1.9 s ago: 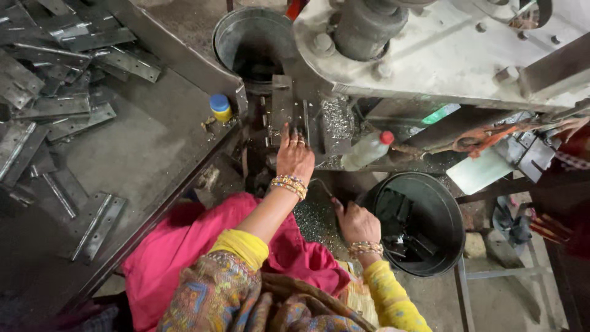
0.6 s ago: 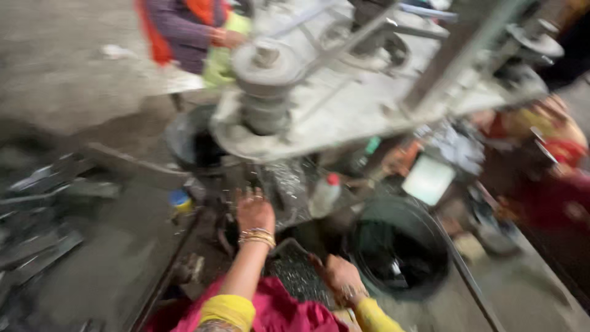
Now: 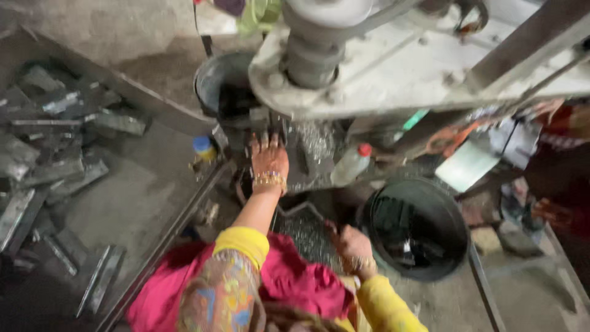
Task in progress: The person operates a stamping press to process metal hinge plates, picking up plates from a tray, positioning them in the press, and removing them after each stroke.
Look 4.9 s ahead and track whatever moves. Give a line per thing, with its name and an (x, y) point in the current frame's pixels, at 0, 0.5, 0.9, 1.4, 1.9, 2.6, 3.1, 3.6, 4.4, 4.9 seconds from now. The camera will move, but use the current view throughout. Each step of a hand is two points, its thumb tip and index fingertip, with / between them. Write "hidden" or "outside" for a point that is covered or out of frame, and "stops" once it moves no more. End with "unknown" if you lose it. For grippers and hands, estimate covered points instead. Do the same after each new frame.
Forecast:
metal machine lever: (319, 216) (313, 197) (306, 202) (306, 205) (310, 206) (308, 206) (311, 204) (317, 219) (317, 200) (317, 209)
steel hinge plate: (99, 280) (99, 280) (91, 282) (107, 230) (113, 229) (127, 199) (278, 167) (280, 162) (276, 142) (273, 135)
left hand: (280, 149)/(278, 138) (273, 156)/(265, 130) (105, 290)/(81, 289) (120, 241)/(103, 243) (111, 244)/(110, 244) (111, 206)/(107, 194) (286, 191)/(286, 174) (284, 178)/(280, 163) (281, 158)/(276, 146) (273, 148)/(271, 141)
right hand: (329, 224)/(342, 235) (325, 197)/(337, 199) (321, 201)/(332, 203) (322, 204)/(332, 204) (328, 203)/(339, 203) (326, 207)/(336, 207) (317, 213)/(329, 204) (327, 232)/(336, 238) (324, 212)/(337, 212) (335, 223)/(329, 210)

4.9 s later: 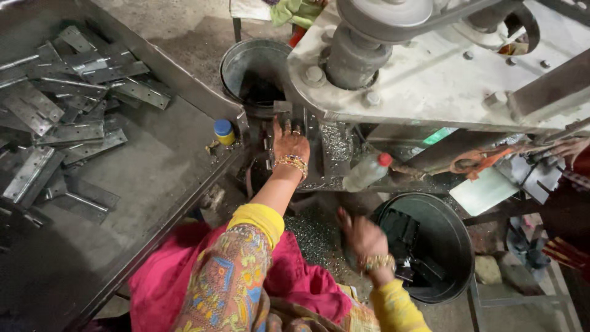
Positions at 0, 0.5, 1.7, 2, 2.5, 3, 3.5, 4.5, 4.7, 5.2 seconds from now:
metal machine lever: (334, 209) (352, 224) (342, 210) (331, 217) (329, 207) (333, 210) (331, 213) (345, 209) (344, 207) (346, 204)
steel hinge plate: (303, 129) (315, 168) (303, 156) (305, 156) (303, 144) (305, 140) (307, 133) hidden hidden hidden
steel hinge plate: (88, 202) (88, 202) (88, 202) (88, 202) (88, 202) (88, 202) (88, 202) (141, 191) (155, 195) (155, 195)
steel hinge plate: (33, 175) (33, 175) (33, 175) (33, 175) (33, 175) (33, 175) (33, 175) (33, 175) (41, 189) (37, 170)
left hand: (302, 142)/(300, 135) (310, 197)/(312, 183) (305, 171)/(301, 163) (302, 176)/(303, 164) (303, 165)/(300, 159) (305, 153)/(303, 145) (306, 158)/(306, 150) (157, 195)/(152, 184) (110, 164)/(77, 163) (74, 189)/(41, 180)
right hand: (351, 225)/(345, 212) (370, 202)/(373, 200) (352, 208)/(360, 213) (341, 223)/(350, 231) (337, 214)/(351, 232) (340, 216)/(353, 231) (341, 222)/(353, 231) (369, 206)/(373, 203) (367, 206)/(372, 204) (368, 205)/(378, 200)

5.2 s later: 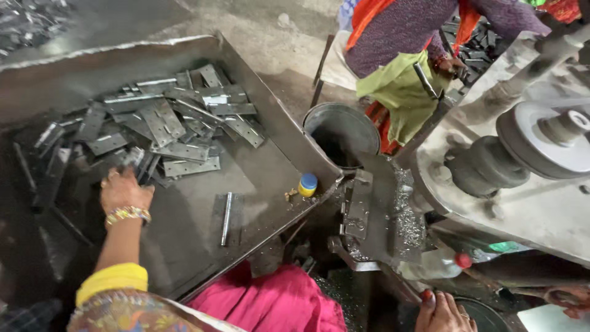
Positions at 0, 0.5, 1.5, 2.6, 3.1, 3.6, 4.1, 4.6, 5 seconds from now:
metal machine lever: (402, 284) (405, 291) (409, 290) (409, 289) (412, 289) (409, 281) (390, 279) (391, 302) (385, 288)
steel hinge plate: (138, 166) (189, 230) (156, 227) (162, 230) (160, 235) (392, 240) (392, 240) (405, 240) (397, 227)
steel hinge plate: (150, 169) (199, 225) (184, 260) stops
left hand: (150, 188)/(128, 172) (184, 241)/(165, 229) (154, 221)/(139, 213) (135, 240)/(128, 226) (151, 243)/(146, 224) (357, 236)/(351, 230) (366, 247)/(361, 238) (373, 244)/(370, 226) (371, 236)/(365, 221)
right hand: (429, 294)/(438, 291) (426, 298)/(432, 303) (429, 295)/(434, 299) (428, 298)/(434, 301) (425, 297)/(433, 302) (418, 295)/(430, 296) (399, 291)/(406, 295) (391, 319)/(399, 315) (394, 303)/(401, 306)

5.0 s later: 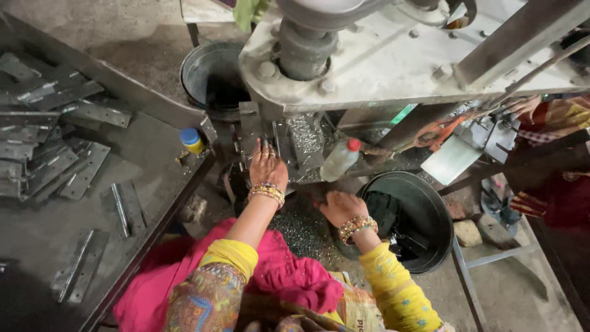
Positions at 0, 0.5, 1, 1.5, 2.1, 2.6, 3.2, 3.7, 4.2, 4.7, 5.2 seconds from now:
metal machine lever: (313, 200) (315, 198) (317, 210) (315, 195) (327, 203) (312, 199) (306, 194) stops
steel hinge plate: (275, 143) (272, 133) (270, 132) (278, 149) (281, 143) (273, 160) (270, 155) (270, 157) (274, 151) (274, 148) (272, 140)
left hand: (279, 161)/(271, 151) (278, 152)/(273, 146) (270, 141)/(267, 130) (276, 177)/(278, 161) (294, 157)/(284, 158) (278, 180)/(272, 164) (275, 172)/(271, 161) (275, 174)/(271, 165) (280, 167)/(273, 157) (279, 167)/(274, 156) (278, 159)/(274, 149)
right hand: (323, 209)/(332, 208) (323, 214)/(334, 212) (328, 221)/(336, 219) (326, 187)/(337, 188) (347, 178)/(349, 178) (323, 186)/(334, 193) (316, 191)/(332, 206) (325, 207)/(328, 198) (321, 195)/(336, 209) (323, 205)/(339, 219) (320, 191)/(335, 208)

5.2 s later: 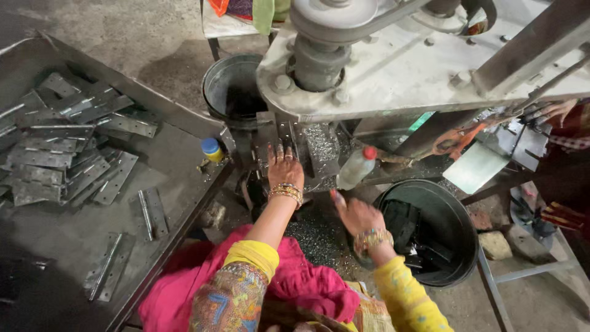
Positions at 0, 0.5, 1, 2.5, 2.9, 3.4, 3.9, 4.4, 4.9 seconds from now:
metal machine lever: (325, 198) (329, 197) (325, 201) (321, 206) (320, 209) (324, 208) (322, 206) (325, 210) (328, 210)
steel hinge plate: (147, 215) (147, 215) (147, 215) (146, 202) (140, 208) (128, 211) (149, 224) (160, 218) (303, 172)
steel hinge plate: (290, 146) (293, 138) (289, 136) (302, 129) stops
left hand: (295, 164)/(291, 156) (294, 159)/(294, 153) (287, 146)/(282, 140) (160, 212)/(135, 199) (160, 208)/(135, 189) (144, 204)/(125, 206) (132, 220)/(118, 206) (140, 229)/(135, 220) (294, 187)/(291, 177)
right hand: (336, 197)/(351, 215) (336, 211)/(348, 212) (336, 203)/(351, 220) (337, 198)/(349, 202) (339, 200)/(349, 203) (341, 200)/(350, 204) (341, 200)/(352, 207) (343, 206)/(353, 209) (344, 210)/(354, 208)

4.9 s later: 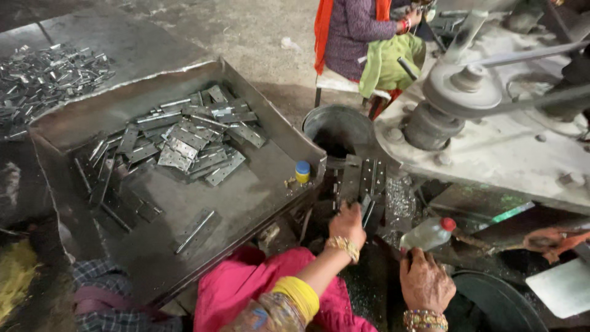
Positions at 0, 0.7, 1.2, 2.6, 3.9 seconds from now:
left hand: (358, 221)/(357, 211) (348, 238)/(351, 217) (209, 243)/(186, 231) (211, 247)/(197, 240) (216, 248)/(188, 236)

